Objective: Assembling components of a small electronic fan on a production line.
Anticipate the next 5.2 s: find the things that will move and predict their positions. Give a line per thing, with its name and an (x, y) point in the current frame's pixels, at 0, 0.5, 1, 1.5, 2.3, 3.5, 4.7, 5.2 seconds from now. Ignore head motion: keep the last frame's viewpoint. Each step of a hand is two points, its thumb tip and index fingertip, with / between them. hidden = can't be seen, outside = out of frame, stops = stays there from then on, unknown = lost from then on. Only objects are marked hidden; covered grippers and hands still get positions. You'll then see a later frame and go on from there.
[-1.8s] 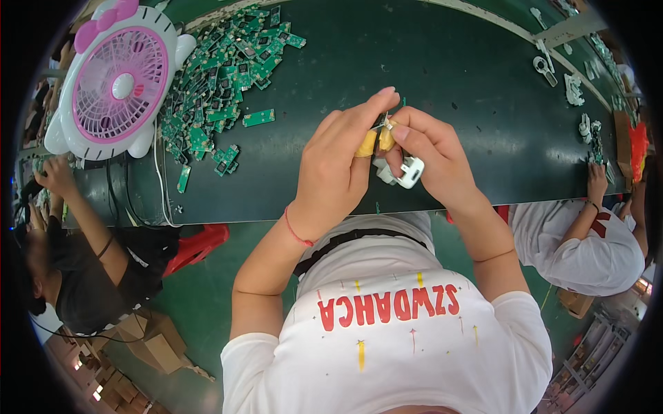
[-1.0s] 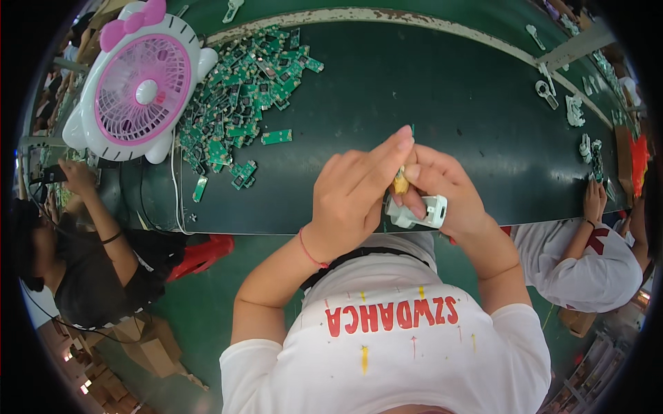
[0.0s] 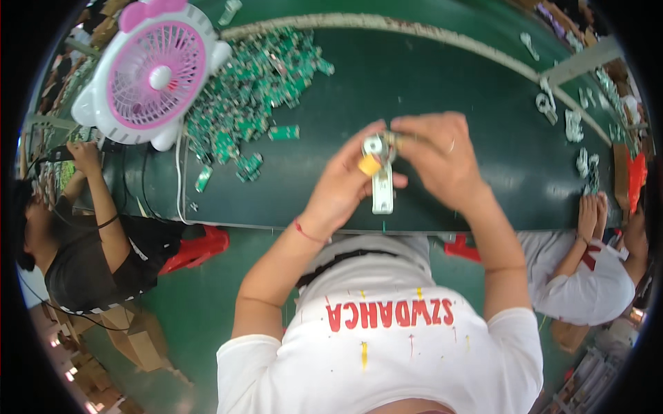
white fan housing with motor: (380, 171) (373, 153) (379, 145) (380, 124) (409, 12) outside stops
small green circuit board: (407, 138) (394, 169) (387, 161) (392, 139) (406, 10) outside stops
left hand: (379, 155)/(384, 128) (371, 149)/(358, 108) (375, 142)/(364, 98) (371, 128)/(360, 87) (400, 97)/(397, 73) unknown
right hand: (410, 158)/(401, 144) (399, 173)/(393, 145) (388, 167)/(389, 145) (387, 146)/(397, 127) (414, 22)/(410, 32) (402, 74)/(402, 74) unknown

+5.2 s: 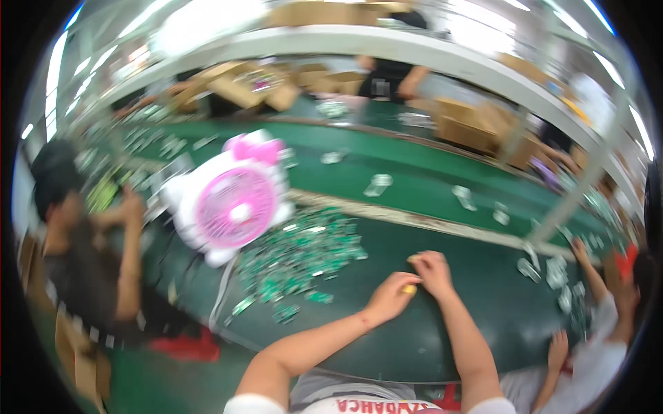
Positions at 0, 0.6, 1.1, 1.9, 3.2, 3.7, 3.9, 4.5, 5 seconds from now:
right hand: (417, 262)/(417, 260) (433, 263)/(433, 262) (420, 261)/(421, 260) (413, 261)/(414, 260) (423, 260)/(423, 260) (393, 253)/(392, 251) (393, 250)/(392, 249) (415, 259)/(415, 261) (414, 259)/(415, 260)

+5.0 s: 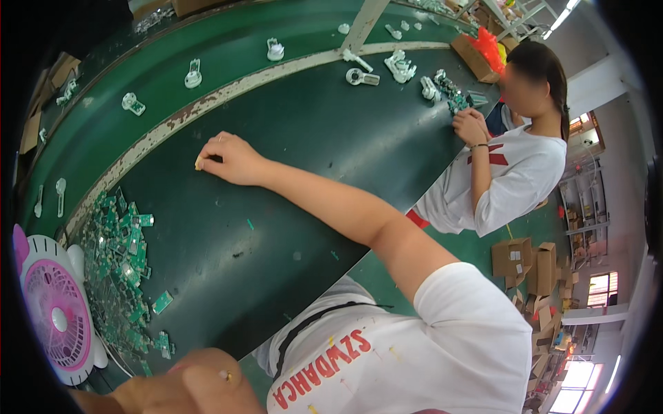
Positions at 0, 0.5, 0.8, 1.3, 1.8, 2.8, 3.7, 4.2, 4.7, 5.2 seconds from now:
left hand: outside (186, 380)/(191, 396) (176, 375)/(182, 395) outside outside unknown
right hand: (200, 168)/(203, 166) (205, 163)/(207, 162) (200, 163)/(201, 164) (205, 163)/(205, 161) (205, 161)/(204, 158) (200, 170)/(201, 169) (205, 163)/(208, 162) (222, 152)/(223, 151) (196, 165)/(198, 164) (311, 79)/(310, 74)

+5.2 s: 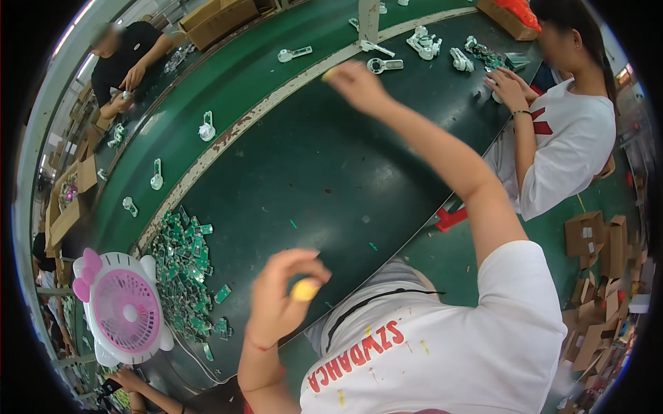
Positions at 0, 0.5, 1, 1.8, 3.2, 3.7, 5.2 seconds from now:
white fan housing with motor: hidden (418, 50) (398, 122) (313, 244) (302, 274) (298, 271) (290, 291)
small green circuit board: hidden hidden hidden hidden (246, 265) (260, 260) (267, 274)
left hand: (312, 285)/(305, 262) (352, 281)/(348, 250) (356, 279)/(352, 252) (223, 212)/(221, 212) (252, 269)/(241, 254) (272, 272)/(258, 250) (275, 286)/(251, 255)
right hand: (329, 82)/(328, 77) (414, 61)/(416, 50) (407, 129)/(400, 119) (314, 243)/(309, 241) (281, 259)/(283, 262) (280, 257)/(277, 253) (278, 270)/(276, 270)

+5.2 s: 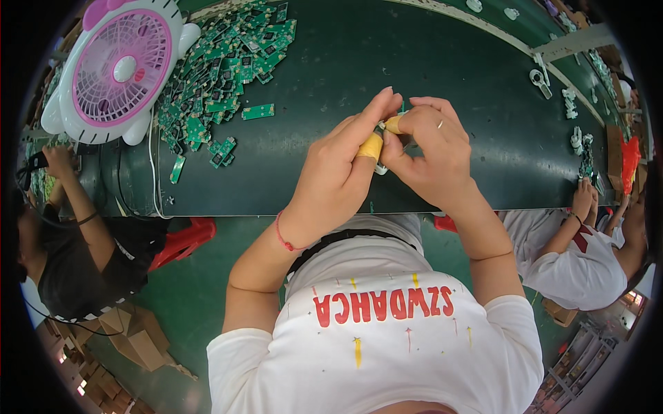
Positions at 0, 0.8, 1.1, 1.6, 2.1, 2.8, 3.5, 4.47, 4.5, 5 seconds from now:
white fan housing with motor: (382, 166) (388, 170) (387, 159) (372, 159) (378, 183) (377, 134) (374, 129) outside stops
small green circuit board: (381, 126) hidden hidden hidden hidden (402, 153) (372, 151) (461, 7) (462, 5) outside
left hand: (368, 146)/(390, 92) (375, 148)/(398, 91) (358, 134)/(385, 77) (354, 146)/(369, 125) (377, 152)/(400, 164) (380, 132)/(368, 82) (366, 117)/(362, 75) (402, 103)/(403, 76) (400, 103)/(402, 78) (389, 105)/(401, 86)
right hand: (387, 133)/(396, 132) (392, 130)/(399, 129) (381, 130)/(389, 124) (368, 145)/(371, 129) (385, 166)/(381, 159) (413, 139)/(404, 122) (384, 144)/(387, 124) outside/(471, 10) outside/(472, 11) (509, 24)/(508, 26)

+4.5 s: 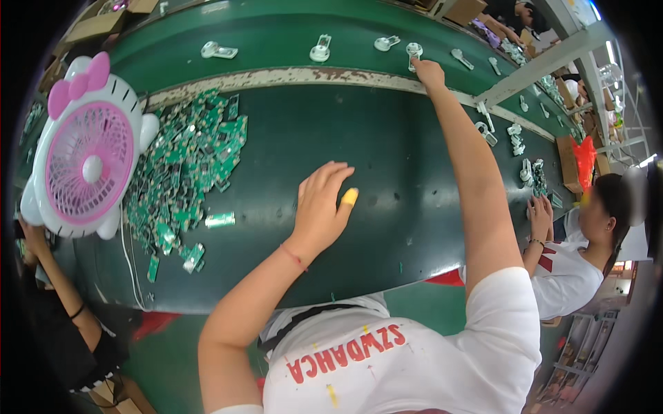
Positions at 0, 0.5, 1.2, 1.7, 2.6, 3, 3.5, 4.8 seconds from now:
small green circuit board: (403, 98) (415, 62) (415, 62) (415, 62) hidden hidden hidden hidden
white fan housing with motor: hidden hidden (509, 130) (489, 184) (391, 177) (388, 231) (355, 246) (342, 270)
white fan housing with motor: hidden hidden hidden (497, 180) (338, 154) (339, 162) stops
white fan housing with green insert: hidden hidden hidden (499, 186) (362, 153) stops
left hand: (349, 195)/(350, 170) (339, 196)/(348, 177) (331, 197)/(342, 185) (346, 205)/(355, 194) (344, 200)/(356, 163) (358, 237)/(373, 223) (333, 254)/(334, 246) (312, 252)/(324, 236)
right hand: (408, 58)/(415, 69) (451, 79)/(450, 80) (494, 128)/(502, 124) (472, 187)/(481, 177) (394, 205)/(391, 191) (403, 240)/(395, 227) (376, 246)/(353, 241) (339, 249)/(331, 246)

